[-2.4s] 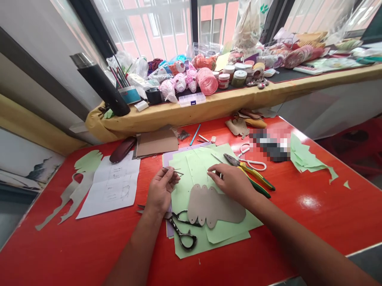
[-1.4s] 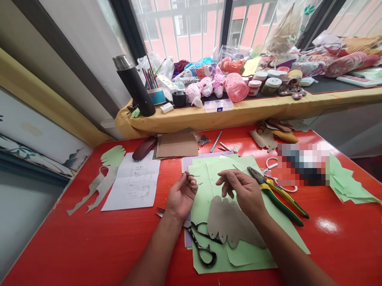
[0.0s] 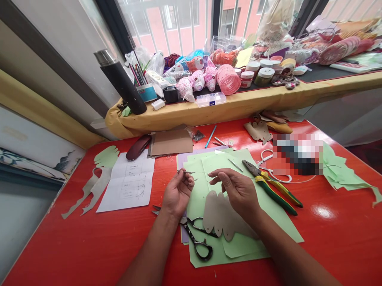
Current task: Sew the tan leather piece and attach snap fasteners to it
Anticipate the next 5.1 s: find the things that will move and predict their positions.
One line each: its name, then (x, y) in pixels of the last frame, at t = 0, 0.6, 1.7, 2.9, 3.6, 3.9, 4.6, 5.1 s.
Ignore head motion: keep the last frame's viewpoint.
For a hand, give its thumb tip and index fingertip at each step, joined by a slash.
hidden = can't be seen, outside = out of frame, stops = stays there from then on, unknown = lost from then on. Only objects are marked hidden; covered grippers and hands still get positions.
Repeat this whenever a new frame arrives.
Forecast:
tan leather piece: (223, 217) (223, 217) (223, 217) (223, 217) (223, 217) (223, 217) (237, 223) (235, 214)
thin metal needle tool: (187, 172) (187, 173) (192, 174) (175, 168) (173, 171) (175, 174) stops
left hand: (184, 170)/(184, 171) (185, 170)/(184, 171) (190, 173)/(190, 172) (175, 170)/(170, 178) (173, 169)/(170, 178) (204, 188)/(207, 190) (212, 196)/(218, 198) (201, 187)/(204, 190)
right hand: (220, 172)/(211, 176) (220, 173)/(211, 176) (215, 176)/(208, 183) (218, 165)/(219, 179) (212, 164)/(211, 168) (235, 184)/(231, 190) (245, 196)/(238, 192) (233, 191)/(233, 195)

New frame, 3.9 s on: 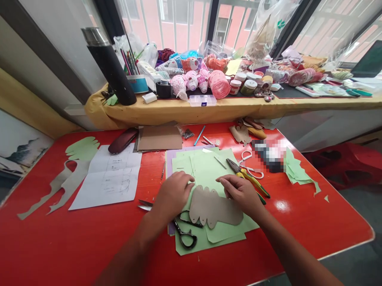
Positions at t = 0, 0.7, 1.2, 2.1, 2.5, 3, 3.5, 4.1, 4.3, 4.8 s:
tan leather piece: (215, 208) (216, 209) (217, 203) (217, 203) (218, 203) (219, 207) (199, 184) stops
left hand: (192, 183)/(195, 184) (200, 190)/(205, 191) (190, 182)/(193, 184) (186, 178)/(186, 181) (178, 153)/(182, 149) (209, 187)/(209, 184) (187, 172)/(187, 171) (184, 179)/(185, 173) (184, 180)/(185, 172) (184, 180)/(187, 178)
right hand: (221, 179)/(217, 184) (228, 189)/(222, 186) (219, 185)/(218, 189) (220, 185)/(218, 189) (220, 185)/(218, 190) (218, 188)/(215, 191) (208, 174)/(207, 179) (220, 172)/(214, 179) (216, 177)/(216, 183) (220, 173)/(221, 183)

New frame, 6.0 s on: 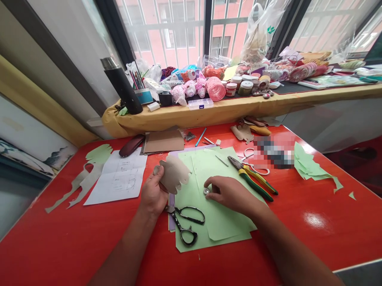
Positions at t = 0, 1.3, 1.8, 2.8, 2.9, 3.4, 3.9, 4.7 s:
tan leather piece: (174, 173) (197, 179) (200, 181) (196, 176) (194, 175) (193, 174) (192, 174) (194, 200)
left hand: (163, 165)/(165, 166) (184, 177)/(186, 178) (184, 174)/(187, 176) (182, 174)/(184, 171) (179, 171)/(181, 170) (174, 169)/(178, 165) (174, 169)/(178, 165) (186, 184)/(194, 180)
right hand: (208, 195)/(206, 191) (215, 169)/(212, 185) (211, 170)/(219, 181) (215, 166)/(220, 182) (213, 167)/(217, 183) (218, 164)/(222, 179) (217, 164)/(221, 178) (207, 179)/(200, 179)

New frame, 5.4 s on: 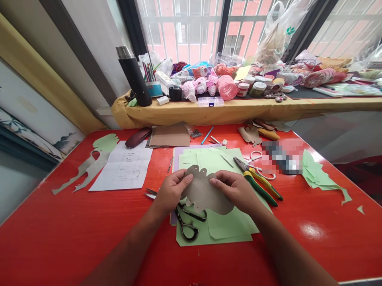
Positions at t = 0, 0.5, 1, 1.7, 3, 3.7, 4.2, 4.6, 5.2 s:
left hand: (195, 174)/(198, 177) (195, 174)/(198, 176) (196, 174)/(198, 176) (202, 181)/(200, 172) (200, 180)/(199, 177) (197, 174)/(197, 175) (195, 173)/(196, 174) (195, 173)/(196, 174) (199, 177)/(200, 176)

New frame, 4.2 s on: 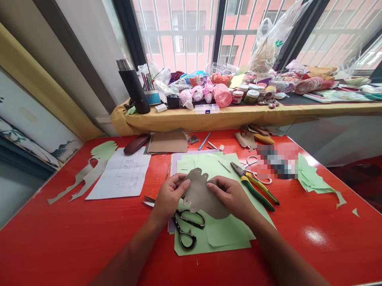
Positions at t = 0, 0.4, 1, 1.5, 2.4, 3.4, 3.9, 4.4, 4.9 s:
tan leather piece: (203, 195) (203, 195) (202, 198) (206, 195) (208, 192) (198, 177) (199, 178) (198, 180) (203, 202)
left hand: (192, 179)/(193, 180) (192, 179)/(193, 180) (196, 183)/(197, 182) (195, 183)/(195, 177) (205, 193)/(202, 198) (199, 190)/(188, 165) (193, 182)/(177, 158) (184, 174)/(175, 159) (194, 183)/(190, 175)
right hand: (208, 183)/(210, 192) (207, 183)/(210, 192) (205, 186)/(207, 193) (210, 181)/(212, 188) (215, 176)/(215, 186) (207, 183)/(209, 191) (206, 184)/(208, 191) (209, 180)/(210, 189) (211, 181)/(206, 186)

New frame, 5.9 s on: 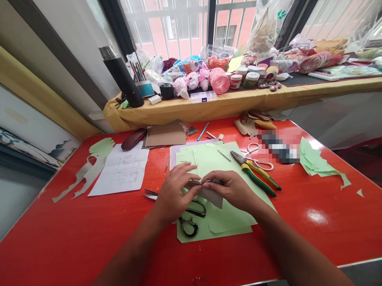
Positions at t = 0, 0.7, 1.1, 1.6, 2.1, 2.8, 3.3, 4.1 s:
tan leather piece: (209, 194) (201, 195) (201, 197) (200, 194) (201, 198) (204, 199) stops
left hand: (199, 185)/(202, 179) (196, 178)/(193, 185) (198, 180)/(196, 185) (198, 180)/(195, 186) (197, 182)/(195, 189) (200, 181)/(198, 187) stops
right hand: (204, 184)/(201, 186) (206, 175)/(206, 180) (206, 175)/(207, 181) (206, 176)/(206, 179) (203, 177)/(205, 182) (202, 179)/(205, 180) (202, 179)/(203, 180) (204, 175)/(206, 178)

